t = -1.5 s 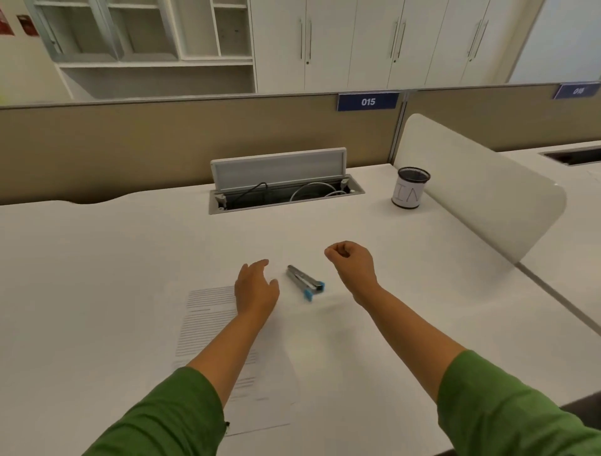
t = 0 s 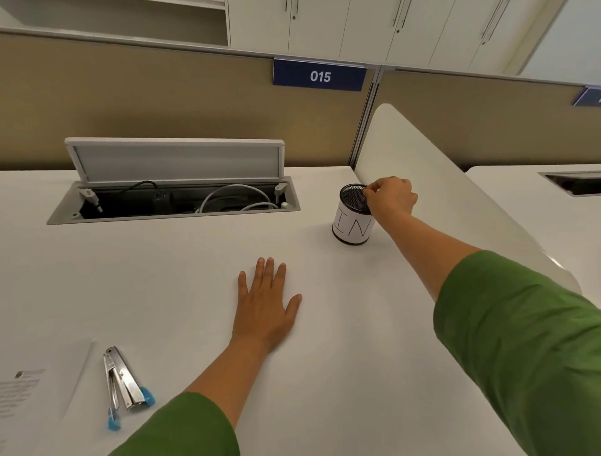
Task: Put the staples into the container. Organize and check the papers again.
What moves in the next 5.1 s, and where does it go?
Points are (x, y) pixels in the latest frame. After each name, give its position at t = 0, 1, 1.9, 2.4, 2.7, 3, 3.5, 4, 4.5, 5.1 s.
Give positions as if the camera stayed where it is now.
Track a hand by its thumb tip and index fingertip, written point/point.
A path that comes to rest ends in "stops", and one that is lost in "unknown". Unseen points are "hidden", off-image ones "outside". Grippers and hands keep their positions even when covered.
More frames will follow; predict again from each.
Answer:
stack of printed white papers: (23, 414) (23, 414) (23, 414) outside outside (15, 445) (16, 427) outside outside outside
left hand: (295, 290)/(280, 257) (245, 315)/(234, 273) outside outside outside outside outside outside outside outside
right hand: (373, 187)/(368, 191) (274, 227)/(294, 203) outside/(13, 398) outside/(5, 399) outside/(8, 390) outside/(15, 379) outside/(13, 366) outside outside outside

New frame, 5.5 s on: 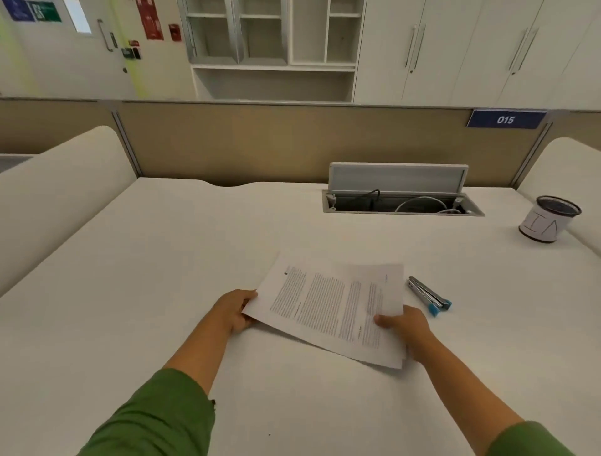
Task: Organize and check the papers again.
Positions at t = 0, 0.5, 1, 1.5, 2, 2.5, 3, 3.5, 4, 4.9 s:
stack of printed white papers: (331, 306) (329, 249) (327, 260) (329, 263) (338, 240) (327, 223) (315, 235) (318, 228) (335, 260) (338, 269)
left hand: (259, 298)/(263, 301) (266, 262)/(267, 247) (264, 267)/(264, 254) (269, 278)/(270, 266) (298, 293)/(294, 277) (291, 242)/(290, 232) (287, 258)/(283, 245) (285, 246)/(280, 238) (296, 236)/(295, 233) (261, 297)/(263, 288)
right hand: (375, 323)/(379, 312) (383, 264)/(386, 254) (384, 271)/(387, 259) (381, 281)/(396, 267) (352, 280)/(354, 271) (358, 245)/(357, 238) (349, 261)/(346, 253) (359, 253)/(381, 229) (382, 249)/(388, 241) (383, 273)/(386, 263)

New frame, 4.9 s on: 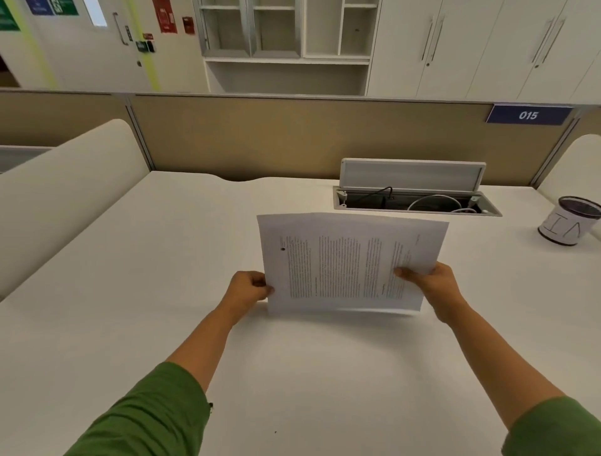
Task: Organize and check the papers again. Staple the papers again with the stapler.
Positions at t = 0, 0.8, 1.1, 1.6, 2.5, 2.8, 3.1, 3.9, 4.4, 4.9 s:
stack of printed white papers: (349, 265) (347, 258) (344, 263) (335, 275) (323, 276) (324, 277) (321, 276) (322, 274) (322, 275) (327, 275)
silver stapler with blue tips: hidden hidden hidden hidden (433, 296) (424, 270) (368, 246) (311, 318) (304, 334) (296, 334)
left hand: (270, 291)/(273, 282) (267, 289)/(270, 286) (265, 298)/(268, 292) (266, 315)/(265, 309) (269, 317)/(265, 312) (269, 318)/(264, 312) (268, 318)/(265, 313) (269, 318)/(266, 314) (275, 314)/(271, 309) (284, 311)/(281, 304)
right hand: (396, 271)/(399, 260) (395, 266)/(399, 256) (392, 268)/(395, 259) (373, 266)/(379, 260) (431, 316)/(443, 306) (414, 262)/(430, 252) (388, 226)/(371, 228) (304, 299)/(309, 303) (288, 311)/(289, 321) (290, 295)/(281, 314)

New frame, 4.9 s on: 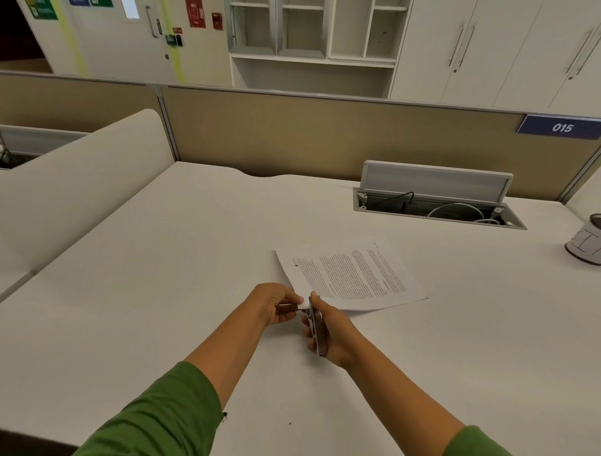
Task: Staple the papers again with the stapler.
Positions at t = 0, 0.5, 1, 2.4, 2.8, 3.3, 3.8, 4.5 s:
stack of printed white papers: (347, 275) (347, 272) (344, 272) (343, 235) (334, 241) (328, 260) (324, 249) (325, 247)
silver stapler with blue tips: (317, 329) (318, 326) (371, 325) (455, 323) stops
left hand: (303, 307)/(300, 300) (304, 308)/(303, 301) (296, 310)/(294, 305) (286, 163)/(292, 149) (302, 277)/(292, 282) unknown
right hand: (310, 292)/(299, 309) (310, 293)/(307, 301) (359, 298)/(355, 312) (392, 275)/(386, 281) (384, 269)/(376, 271) (365, 282)/(368, 283) (372, 286)/(373, 282) (402, 288)/(421, 269)

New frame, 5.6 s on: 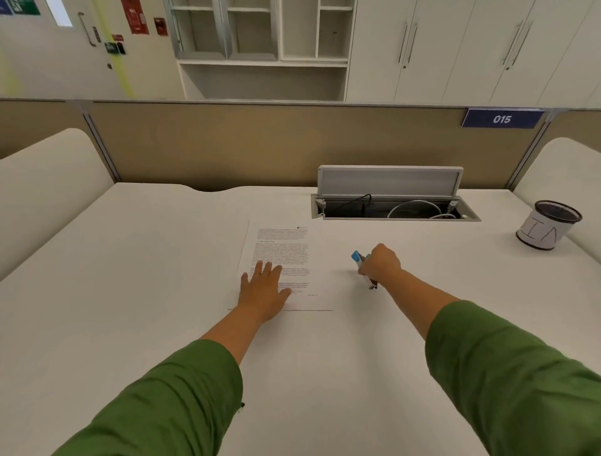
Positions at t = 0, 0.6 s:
silver stapler with blue tips: (365, 269) (351, 248)
right hand: (359, 268)/(373, 260) (351, 255)/(362, 247)

